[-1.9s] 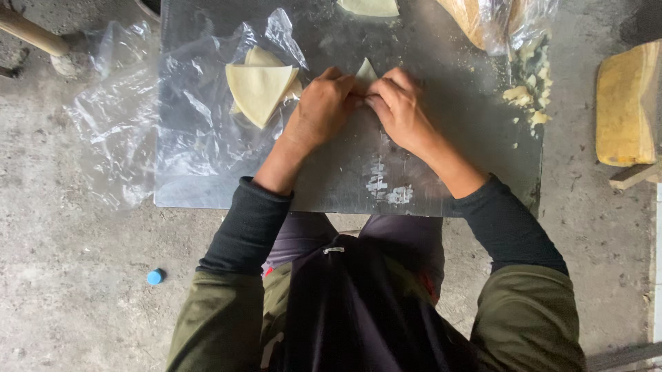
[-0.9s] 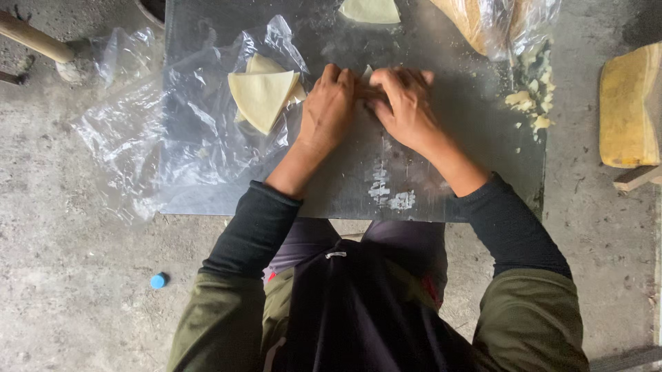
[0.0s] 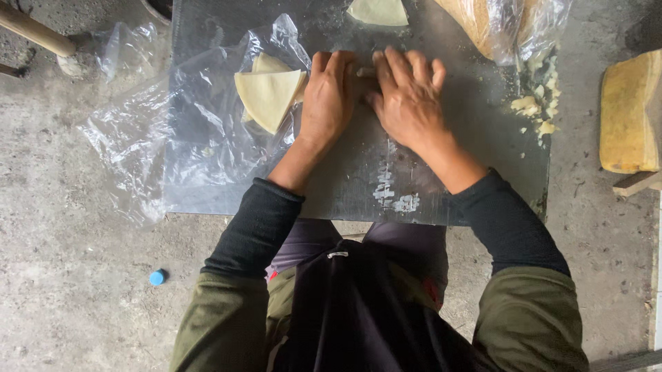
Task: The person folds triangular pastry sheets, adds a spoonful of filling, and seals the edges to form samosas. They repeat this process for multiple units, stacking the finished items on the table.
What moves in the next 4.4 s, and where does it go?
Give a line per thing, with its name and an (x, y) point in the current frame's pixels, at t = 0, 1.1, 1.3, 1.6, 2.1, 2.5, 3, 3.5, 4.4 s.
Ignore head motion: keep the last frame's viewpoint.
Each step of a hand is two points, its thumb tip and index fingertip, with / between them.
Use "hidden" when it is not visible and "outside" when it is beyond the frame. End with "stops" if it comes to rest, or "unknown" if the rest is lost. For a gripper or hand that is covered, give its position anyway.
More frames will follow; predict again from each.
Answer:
triangular pastry sheet: (365, 73) (373, 243) (362, 236) hidden hidden hidden hidden hidden hidden
triangular pastry sheet: (379, 11) (379, 11) (379, 11) (379, 11) (379, 11) outside outside (420, 0) (396, 81)
left hand: (351, 67)/(353, 55) (349, 63)/(350, 54) (350, 65)/(351, 57) (354, 69)/(354, 61) (345, 67)/(345, 53) (347, 72)/(346, 55) (348, 72)/(346, 56) (354, 71)/(349, 56) (364, 91)/(365, 76)
right hand: (371, 97)/(378, 57) (375, 244)/(371, 235) (365, 243)/(364, 236) (368, 207)/(370, 206) (391, 205)/(389, 195) (358, 10)/(366, 5) (360, 4)/(363, 8) outside (382, 105)/(384, 99)

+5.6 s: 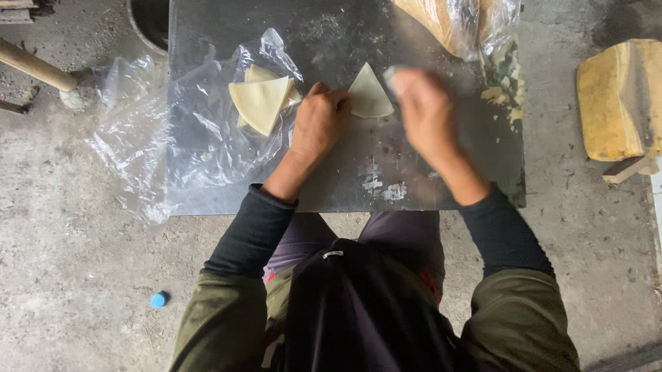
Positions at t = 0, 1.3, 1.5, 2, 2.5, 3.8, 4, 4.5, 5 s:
triangular pastry sheet: (391, 75) (361, 143) (362, 143) (363, 143) (364, 142) (362, 138) stops
metal spoon: (482, 62) (493, 29) (496, 22) (510, 30) (507, 35) (387, 149) (388, 149) (523, 62) (468, 77)
left hand: (345, 101)/(346, 99) (338, 148)/(332, 144) (341, 148)/(333, 142) (340, 148)/(333, 143) (340, 148)/(335, 141) (335, 144)/(332, 136) (337, 143)/(332, 137) (335, 144)/(333, 134) (341, 144)/(339, 131)
right hand: (407, 90)/(400, 83) (503, 39)/(511, 39) (511, 19)/(519, 11) (546, 38)/(532, 33) (543, 41)/(529, 38) (425, 177)/(422, 167) (426, 178)/(424, 168) (547, 74)/(552, 48) (395, 160)/(391, 141)

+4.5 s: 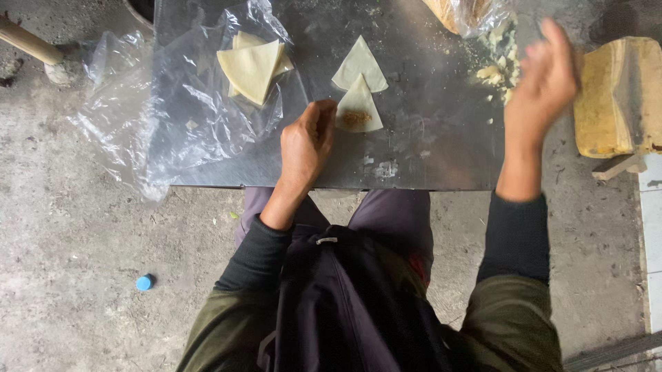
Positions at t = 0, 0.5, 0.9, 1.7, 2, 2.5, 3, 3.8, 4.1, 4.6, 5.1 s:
metal spoon: (517, 37) (465, 49) stops
left hand: (331, 115)/(328, 105) (336, 117)/(334, 103) (344, 119)/(342, 102) (344, 125)/(347, 115) (343, 138)/(350, 120) (338, 131)/(345, 118) (348, 125)/(347, 116) (347, 121)/(344, 113) (347, 118)/(348, 111) (349, 116)/(347, 108) (343, 108)/(345, 97)
right hand: (540, 51)/(546, 24) (389, 137)/(386, 116) (377, 127)/(369, 117) (359, 138)/(360, 127) (359, 129)/(357, 122) (362, 132)/(362, 128) (356, 139)/(358, 131) (358, 126)/(359, 120) (359, 130)/(362, 123) (363, 122)/(365, 115) (365, 116)/(366, 111)

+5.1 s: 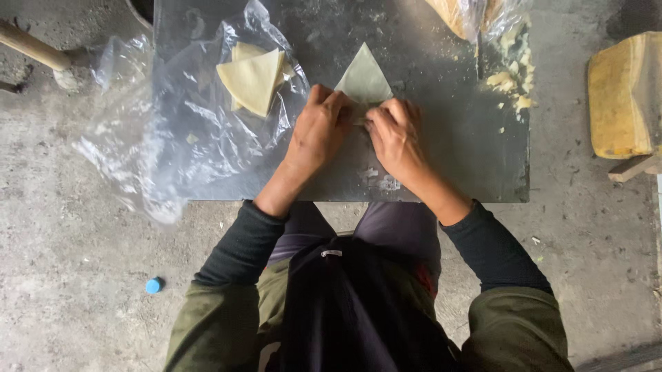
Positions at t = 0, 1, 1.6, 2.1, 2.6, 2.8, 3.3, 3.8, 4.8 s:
triangular pastry sheet: (359, 115) (353, 131) (357, 135) hidden hidden hidden hidden hidden hidden
triangular pastry sheet: (364, 76) (364, 76) (364, 76) (364, 76) (360, 95) (356, 101) (360, 106) stops
metal spoon: (478, 54) (478, 54) (478, 54) (478, 54) (478, 54) (492, 29) (510, 20) (551, 38) (449, 90)
left hand: (345, 117)/(347, 105) (339, 136)/(354, 119) (349, 119)/(354, 107) (334, 84)/(329, 76) (335, 103)/(332, 98) (332, 104)/(328, 95) (336, 114)/(331, 106) stops
right hand: (369, 124)/(370, 119) (349, 144)/(361, 103) (367, 137)/(371, 130) (345, 211)/(353, 193) (460, 87)/(476, 46) (488, 58)/(492, 36) (535, 18)/(527, 13) (597, 47)/(581, 43) (486, 134)/(480, 127)

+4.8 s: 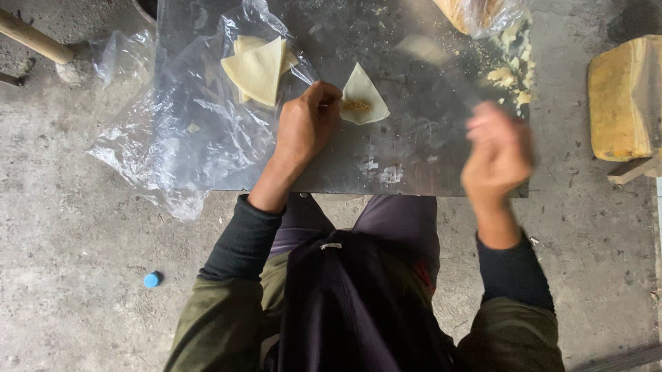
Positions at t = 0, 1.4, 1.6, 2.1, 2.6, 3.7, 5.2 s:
triangular pastry sheet: (362, 98) (354, 89) (353, 89) (352, 89) (352, 89) (354, 85) (357, 73)
metal spoon: (451, 76) (471, 55) stops
left hand: (337, 100)/(334, 93) (348, 112)/(350, 104) (349, 116)/(349, 103) (346, 114)/(349, 102) (348, 118)/(353, 101) (345, 98)/(340, 93) (341, 78)/(339, 62)
right hand: (487, 123)/(482, 115) (365, 107)/(366, 97) (357, 117)/(363, 93) (362, 124)/(362, 116) (363, 121)/(361, 113) (353, 105)/(360, 102) (363, 89)/(364, 70)

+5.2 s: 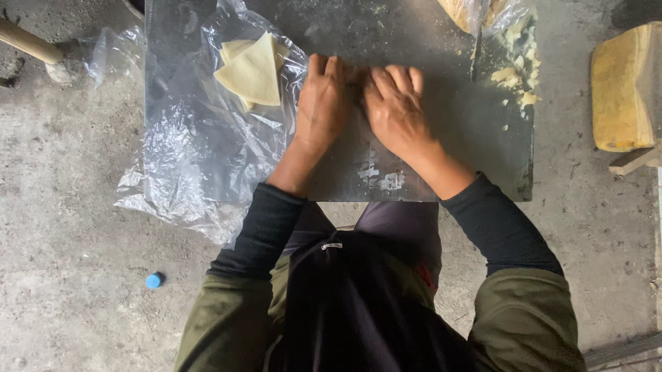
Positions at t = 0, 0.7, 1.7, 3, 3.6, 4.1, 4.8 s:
triangular pastry sheet: (358, 76) (355, 62) hidden hidden hidden hidden hidden
small stack of pastry sheets: (251, 71) (251, 71) (254, 84) (342, 20) (346, 31) (360, 14) (343, 36)
left hand: (341, 82)/(339, 65) (352, 150)/(361, 135) (245, 83)/(228, 71) (343, 36)/(337, 25) (343, 39)/(338, 35) (361, 54)/(357, 34) (332, 33)/(344, 34)
right hand: (365, 93)/(366, 74) (355, 64)/(358, 56) (352, 254)/(341, 236) (353, 39)/(349, 32) (353, 36)/(357, 38) (368, 25)/(369, 15) (354, 46)/(357, 20)

